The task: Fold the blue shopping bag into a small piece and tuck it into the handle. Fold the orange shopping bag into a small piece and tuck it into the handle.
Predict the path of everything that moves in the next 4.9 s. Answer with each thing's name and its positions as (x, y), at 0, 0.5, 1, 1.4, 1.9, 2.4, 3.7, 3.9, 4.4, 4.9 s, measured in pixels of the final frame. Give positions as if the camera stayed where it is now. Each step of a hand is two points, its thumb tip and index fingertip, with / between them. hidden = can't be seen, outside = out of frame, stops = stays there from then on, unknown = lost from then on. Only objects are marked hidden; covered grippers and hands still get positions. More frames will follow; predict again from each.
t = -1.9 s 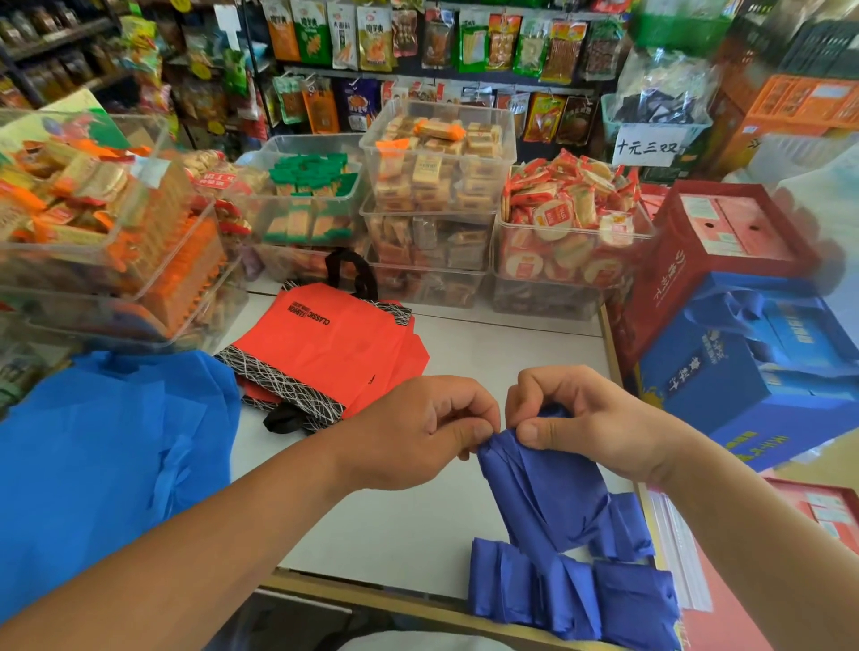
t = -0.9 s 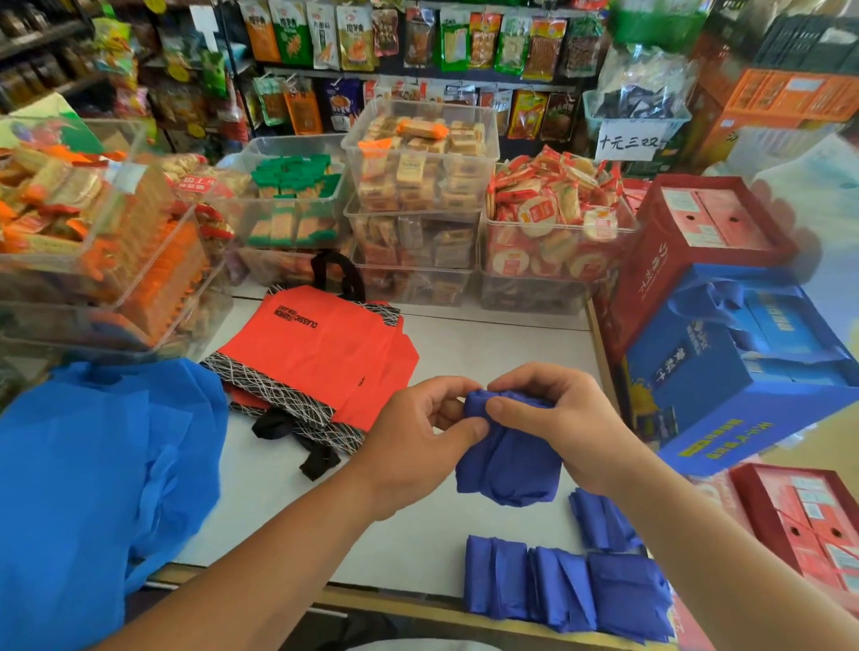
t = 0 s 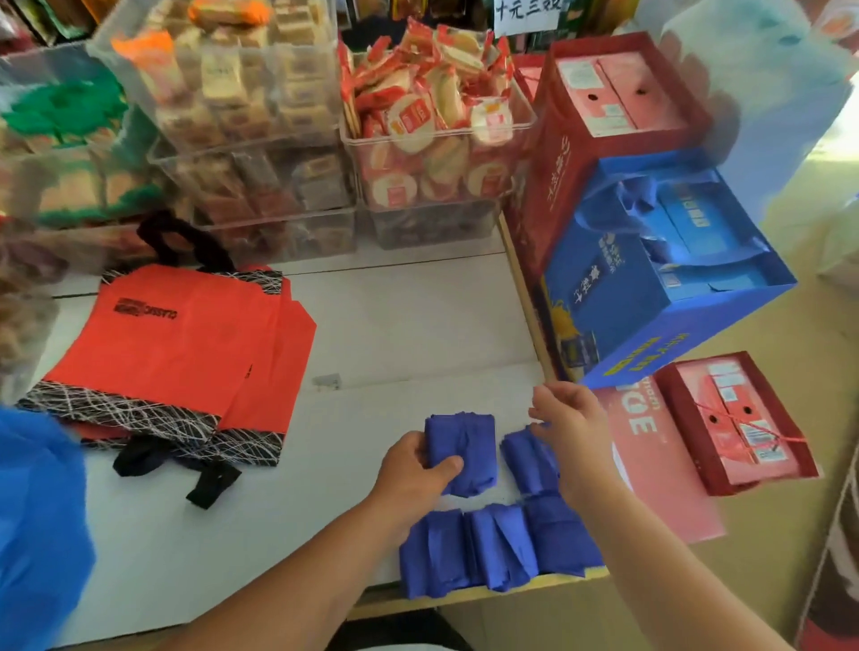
folded dark blue shopping bag: (462, 451) (478, 469) (491, 462) stops
orange shopping bag with black handles: (161, 352) (161, 352) (161, 352) (161, 352) (153, 356) (174, 374) (182, 471) (189, 501) (233, 508) (244, 503)
left hand: (459, 461)/(447, 447) (477, 480)/(449, 440) (324, 471)/(315, 453) (154, 456)/(142, 441) (214, 425)/(191, 418) (144, 498)/(172, 462) (157, 550)/(176, 526) (123, 551)/(126, 571) (118, 528)/(115, 554) (213, 527)/(213, 482)
right hand: (536, 399)/(539, 397) (532, 454)/(533, 440) (384, 438)/(375, 434) (219, 423)/(229, 416) (214, 408)/(218, 409) (246, 440)/(245, 390) (227, 537)/(257, 490) (298, 567)/(298, 529) (319, 466)/(336, 493) (329, 459)/(338, 443)

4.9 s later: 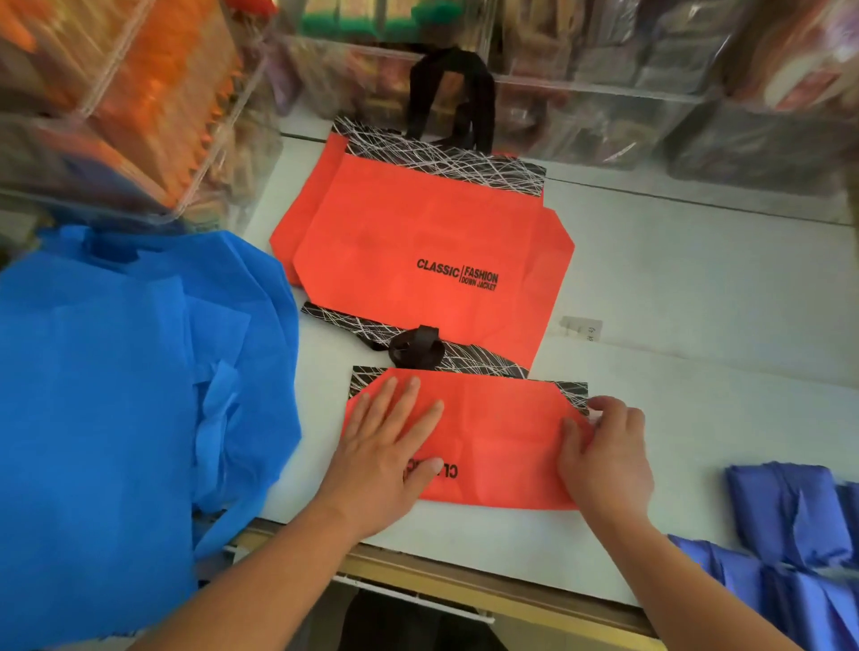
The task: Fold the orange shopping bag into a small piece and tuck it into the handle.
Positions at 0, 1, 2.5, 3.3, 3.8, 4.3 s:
orange shopping bag with black handles: (470, 440) (472, 433) (473, 399) (479, 411) (509, 392) (543, 376)
left hand: (431, 455)/(435, 402) (421, 491)/(437, 439) (433, 414)/(447, 366) (432, 416)/(414, 413) (448, 429)/(450, 450) (512, 394)/(497, 359)
right hand: (577, 425)/(589, 408) (466, 496)/(463, 427) (482, 392)/(499, 349) (491, 411)/(489, 373) (494, 464)/(481, 439) (570, 363)/(548, 368)

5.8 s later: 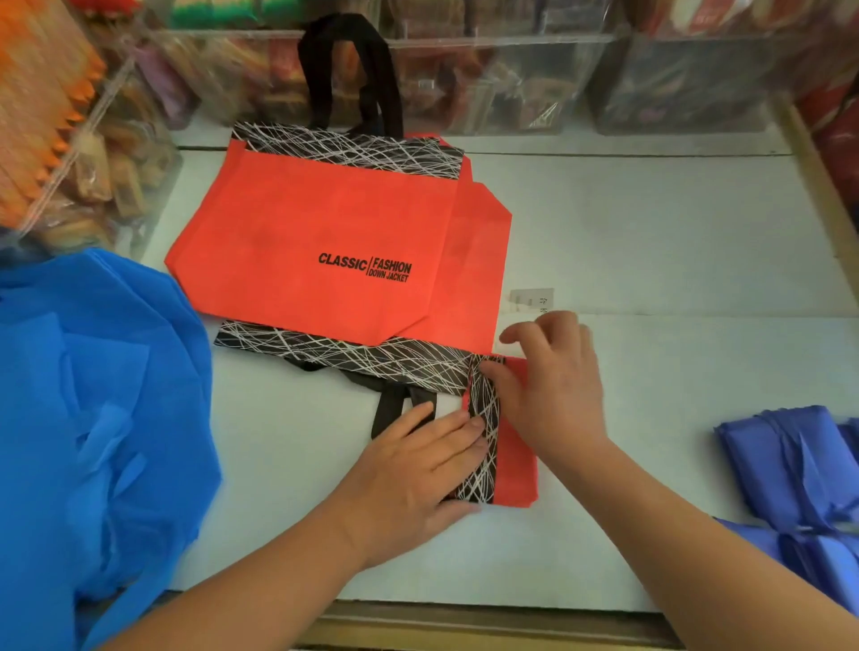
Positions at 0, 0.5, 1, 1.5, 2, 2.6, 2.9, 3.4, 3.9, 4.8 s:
orange shopping bag with black handles: (497, 436) (502, 395) (508, 388) (505, 398) (581, 421) hidden hidden hidden hidden hidden
left hand: (478, 499)/(482, 440) (485, 381)/(464, 396) (519, 375)/(503, 367) (492, 394)/(490, 354) (568, 419)/(528, 376) unknown
right hand: (492, 361)/(508, 347) (516, 388)/(511, 354) (512, 372)/(520, 352) (512, 367)/(529, 356) (581, 403)/(631, 385) unknown

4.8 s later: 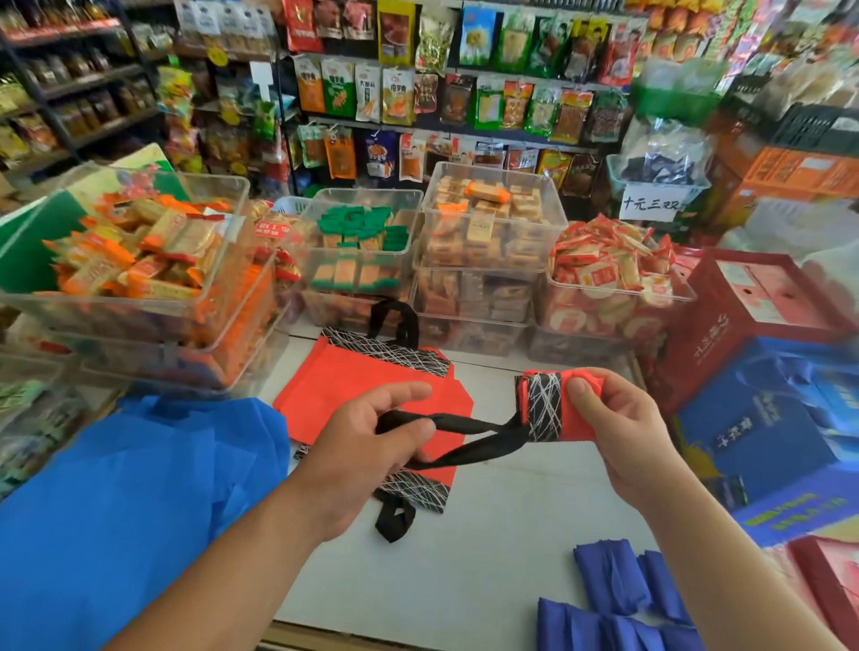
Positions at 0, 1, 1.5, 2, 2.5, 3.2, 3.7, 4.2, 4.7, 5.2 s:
orange shopping bag with black handles: (557, 405) (537, 446) (516, 447) (561, 443) (534, 457) (497, 461) (483, 465) (487, 472) (484, 470) (474, 487)
left hand: (424, 425)/(432, 396) (469, 450)/(469, 461) (411, 452)/(412, 455) (419, 532)/(447, 475) (415, 516)/(407, 490) (419, 429)/(408, 449) (452, 406)/(440, 430) (465, 414)/(465, 441) (483, 453)/(460, 461) (463, 477)/(459, 458)
right hand: (571, 383)/(560, 380) (540, 417)/(525, 424) (523, 421)/(520, 414) (560, 415)/(548, 418) (533, 429)/(522, 440) (500, 433)/(498, 428) (466, 483)/(469, 441) (464, 487)/(470, 459) (467, 476)/(485, 468) (458, 497)/(461, 469)

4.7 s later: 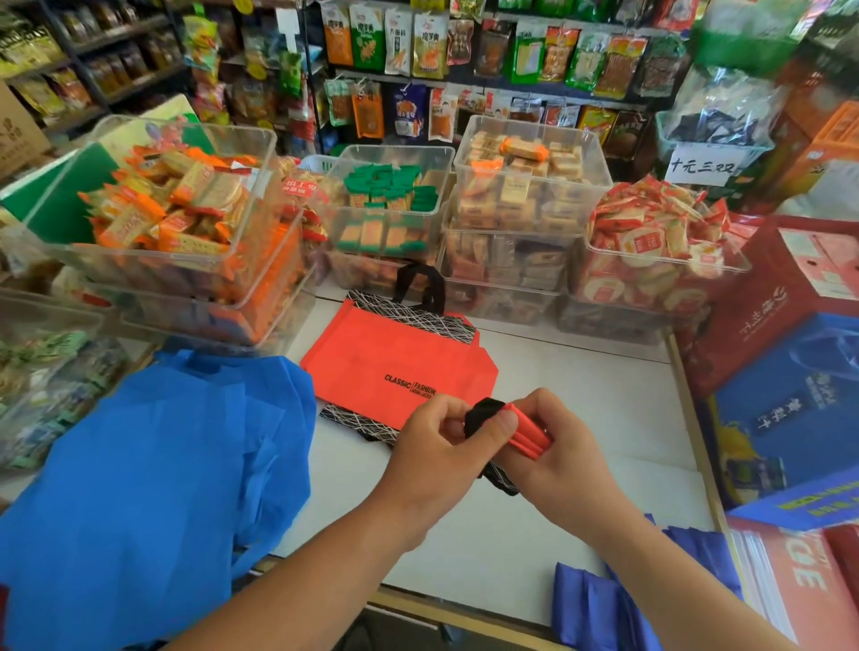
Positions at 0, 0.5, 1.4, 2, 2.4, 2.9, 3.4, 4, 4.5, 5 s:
orange shopping bag with black handles: (513, 436) (501, 453) (505, 466) (498, 464) (499, 459) (498, 456) (503, 444) (496, 452) (493, 452) (500, 438)
left hand: (513, 418)/(488, 426) (489, 442)/(486, 423) (476, 433)/(486, 434) (473, 436)/(481, 438) (482, 437)/(482, 416) (475, 432)/(479, 441) (479, 428)/(479, 393) (471, 423)/(483, 407) (466, 422)/(476, 426) (485, 429)/(486, 394)
right hand: (494, 441)/(514, 434) (484, 461)/(489, 434) (492, 456)/(498, 447) (482, 462)/(493, 459) (481, 449)/(493, 442) (485, 450)/(494, 439) (495, 420)/(491, 408) (485, 437)/(483, 409) (496, 440)/(487, 419) (501, 423)/(497, 398)

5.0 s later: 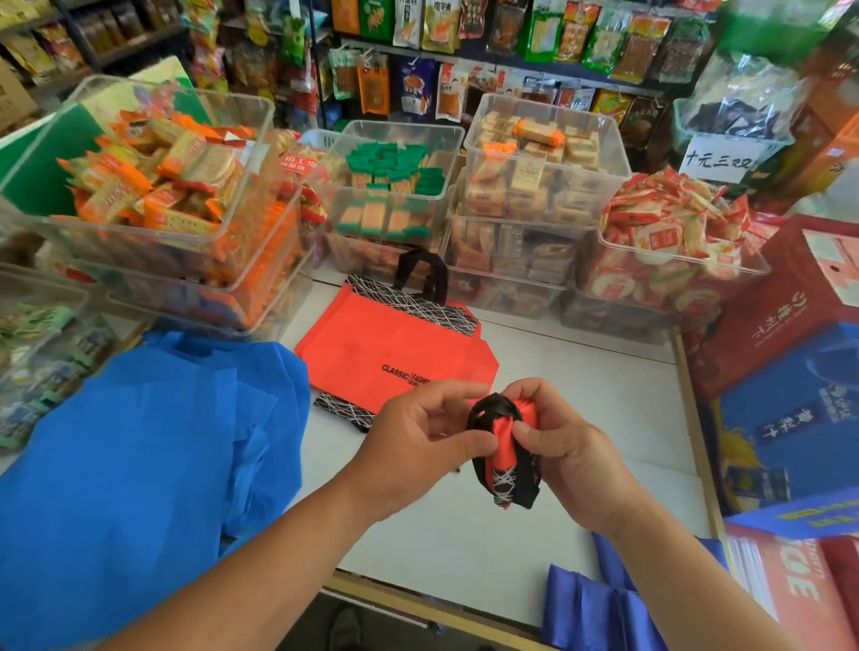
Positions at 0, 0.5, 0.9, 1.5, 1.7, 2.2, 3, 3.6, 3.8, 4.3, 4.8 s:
orange shopping bag with black handles: (505, 448) (506, 466) (506, 461) (507, 451) (505, 439) (475, 471) (483, 470) (480, 469) (486, 466) (480, 473) (448, 488)
left hand: (489, 437)/(491, 400) (475, 439)/(483, 438) (477, 421)/(469, 424) (490, 474)/(492, 424) (496, 459)/(501, 437) (448, 494)/(455, 440) (461, 474)/(467, 456) (438, 451)/(446, 447) (448, 450)/(445, 425) (478, 496)/(482, 456) (429, 482)/(443, 483)
right hand: (506, 431)/(503, 404) (510, 457)/(500, 419) (507, 458)/(491, 406) (511, 432)/(509, 396) (514, 423)/(511, 392) (492, 459)/(487, 450) (472, 473)/(475, 443) (488, 471)/(476, 446) (498, 461)/(484, 440) (496, 509)/(490, 435) (465, 500)/(467, 485)

